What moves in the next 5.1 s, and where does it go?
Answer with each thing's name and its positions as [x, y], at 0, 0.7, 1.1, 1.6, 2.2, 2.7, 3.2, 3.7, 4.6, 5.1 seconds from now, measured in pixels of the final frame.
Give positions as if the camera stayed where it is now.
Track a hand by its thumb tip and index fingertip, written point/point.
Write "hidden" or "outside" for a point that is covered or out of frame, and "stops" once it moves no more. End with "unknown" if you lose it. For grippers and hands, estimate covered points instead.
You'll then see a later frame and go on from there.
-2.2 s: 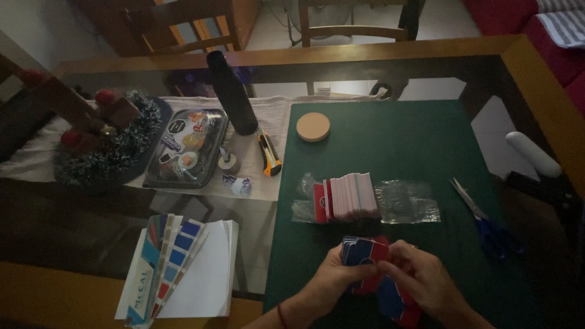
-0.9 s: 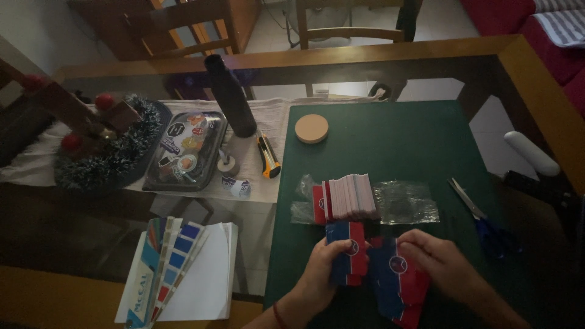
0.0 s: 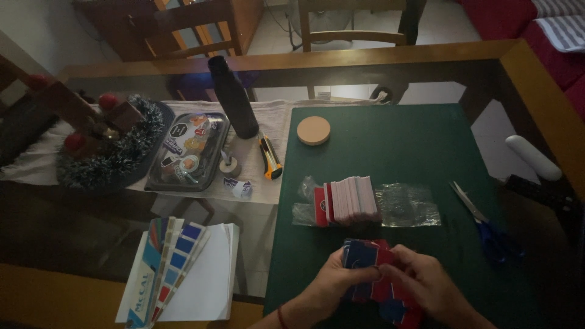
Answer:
deck of red and blue cards: [365, 267] [352, 254] [362, 259] [364, 257] [345, 258] [355, 261] stops
left hand: [375, 270]/[378, 251] [360, 252]/[360, 234] [370, 257]/[370, 242] [375, 260]/[377, 245] [350, 240]/[358, 235] [359, 248]/[363, 239] [365, 254]/[369, 240] [369, 258]/[374, 248] [362, 247]/[364, 235] [364, 251]/[369, 239]
right hand: [387, 269]/[377, 267] [399, 262]/[400, 265] [393, 259]/[399, 255] [380, 254]/[372, 259] [394, 251]/[384, 248] [389, 263]/[392, 239] [382, 257]/[375, 257] [385, 265]/[376, 260] [393, 252]/[397, 234] [388, 254]/[382, 245]

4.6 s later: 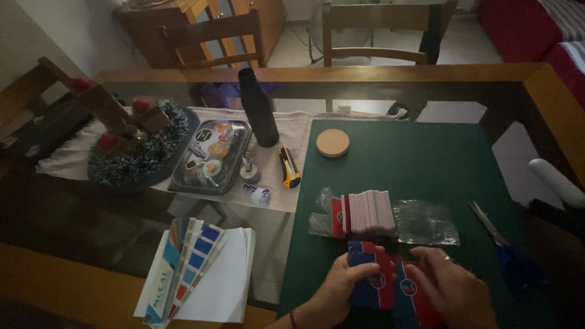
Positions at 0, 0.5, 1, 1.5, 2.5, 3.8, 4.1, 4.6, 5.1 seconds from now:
left hand: [378, 263]/[380, 251] [381, 267]/[385, 256] [389, 272]/[393, 269] [374, 259]/[376, 249] [388, 280]/[392, 268] [380, 265]/[383, 253] [389, 278]/[392, 265] [365, 242]/[380, 249] [378, 260]/[383, 249]
right hand: [409, 270]/[413, 252] [405, 272]/[398, 262] [405, 278]/[396, 275] [411, 277]/[405, 271] [407, 275]/[397, 276] [409, 268]/[407, 263] [402, 273]/[395, 280] [420, 264]/[408, 266] [410, 275]/[409, 263]

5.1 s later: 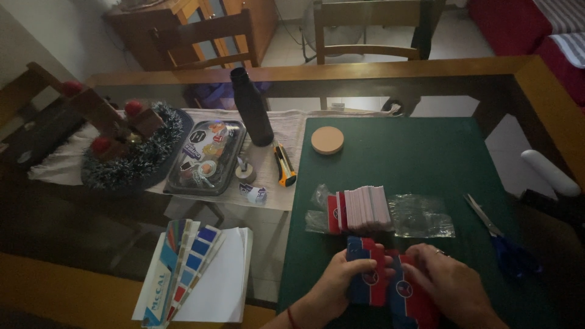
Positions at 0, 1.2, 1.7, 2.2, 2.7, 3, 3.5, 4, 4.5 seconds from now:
deck of red and blue cards: [367, 271] [377, 280] [368, 277] [368, 275] [375, 278] [376, 279] [375, 281] [363, 274] [368, 276]
red and blue card: hidden hidden [408, 277] [406, 288] [405, 289] [405, 289] hidden hidden hidden
left hand: [375, 258]/[379, 247] [388, 277]/[393, 271] [383, 263]/[383, 255] [374, 261]/[380, 249] [383, 270]/[386, 263] [384, 271]/[388, 262] [387, 271]/[391, 271] [369, 263]/[376, 246] [382, 268]/[388, 261]
right hand: [407, 272]/[406, 260] [393, 275]/[386, 276] [416, 257]/[406, 260] [407, 274]/[407, 266] [406, 264]/[400, 267] [407, 265]/[400, 269] [400, 277]/[388, 275] [407, 272]/[402, 267] [385, 328]/[369, 261]

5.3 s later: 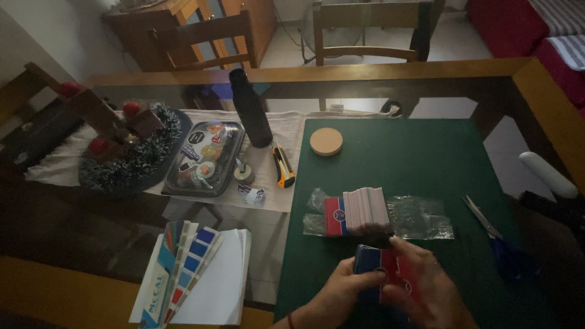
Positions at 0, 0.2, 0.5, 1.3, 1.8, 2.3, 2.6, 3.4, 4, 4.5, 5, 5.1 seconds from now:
deck of red and blue cards: [376, 273] [376, 273] [375, 270] [365, 267] [364, 267] [369, 269] [360, 261] [369, 268] [357, 262] [358, 266] [366, 268] [367, 268]
red and blue card: hidden hidden hidden hidden hidden hidden [380, 261] [392, 274] [406, 278] stops
left hand: [383, 269]/[388, 262] [384, 272]/[389, 261] [386, 282]/[393, 272] [373, 259]/[380, 252] [372, 260]/[378, 251] [381, 269]/[383, 256] [369, 258]/[370, 243] [380, 269]/[382, 257] [367, 256]/[369, 246] [364, 249]/[370, 247] [375, 261]/[380, 249] [375, 261]/[379, 249]
right hand: [385, 281]/[393, 234] [399, 269]/[403, 231] [397, 276]/[390, 264] [415, 268]/[411, 275] [411, 272]/[408, 281] [401, 271]/[395, 244] [398, 273]/[391, 246] [403, 272]/[397, 258] [406, 275]/[401, 252] [414, 269]/[404, 252] [406, 283]/[405, 255] [398, 283]/[407, 262]

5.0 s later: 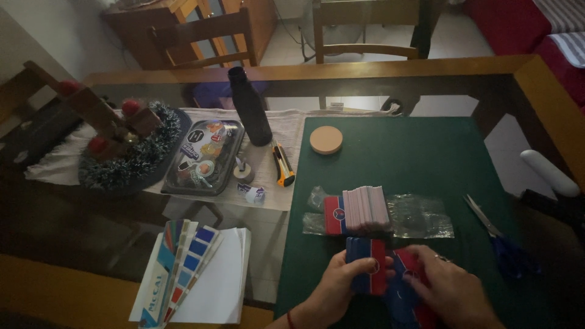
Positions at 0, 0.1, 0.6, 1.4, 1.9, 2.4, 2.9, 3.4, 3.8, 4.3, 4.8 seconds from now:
deck of red and blue cards: [367, 266] [367, 266] [370, 270] [374, 274] [365, 267] [366, 266] [374, 275] [365, 269] [367, 269] [372, 272] [374, 275]
red and blue card: hidden hidden hidden hidden [406, 263] [410, 286] [409, 288] hidden hidden hidden hidden
left hand: [375, 259]/[380, 247] [375, 259]/[380, 247] [379, 265]/[384, 254] [388, 277]/[392, 261] [372, 252]/[378, 251] [370, 254]/[376, 249] [383, 271]/[384, 267] [372, 250]/[382, 254] [373, 254]/[380, 252] [381, 267]/[383, 260] [385, 276]/[389, 263]
right hand: [406, 281]/[406, 253] [399, 282]/[407, 260] [406, 265]/[395, 261] [397, 278]/[391, 273] [421, 258]/[409, 256] [408, 269]/[414, 267] [398, 272]/[388, 274] [415, 257]/[400, 250] [404, 274]/[403, 264] [406, 268]/[396, 257] [398, 272]/[389, 265]

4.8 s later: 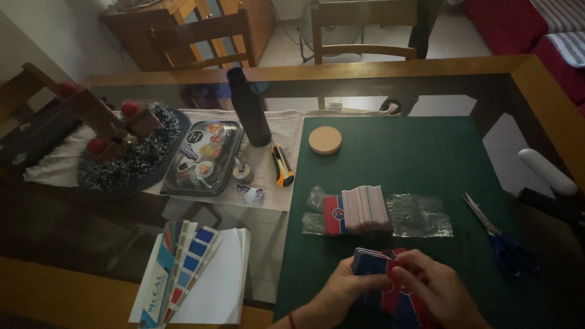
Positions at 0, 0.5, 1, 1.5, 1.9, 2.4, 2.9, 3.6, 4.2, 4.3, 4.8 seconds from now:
deck of red and blue cards: [374, 276] [361, 268] [367, 269] [370, 272] [372, 275] [363, 269] [363, 267] [374, 274] [362, 269] [364, 269] [371, 270]
left hand: [385, 276]/[388, 264] [366, 255]/[375, 244] [376, 259]/[383, 254] [380, 268]/[382, 261] [384, 277]/[386, 263] [369, 250]/[377, 251] [364, 253]/[369, 243] [385, 272]/[388, 263] [367, 250]/[372, 248] [365, 252]/[374, 248] [375, 257]/[384, 252]
right hand: [398, 272]/[389, 265] [408, 265]/[405, 263] [406, 264]/[400, 257] [403, 266]/[395, 264] [398, 274]/[390, 268] [413, 262]/[403, 256] [412, 261]/[406, 261] [395, 272]/[389, 272] [415, 264]/[405, 263] [414, 265]/[407, 268] [405, 260]/[403, 255]

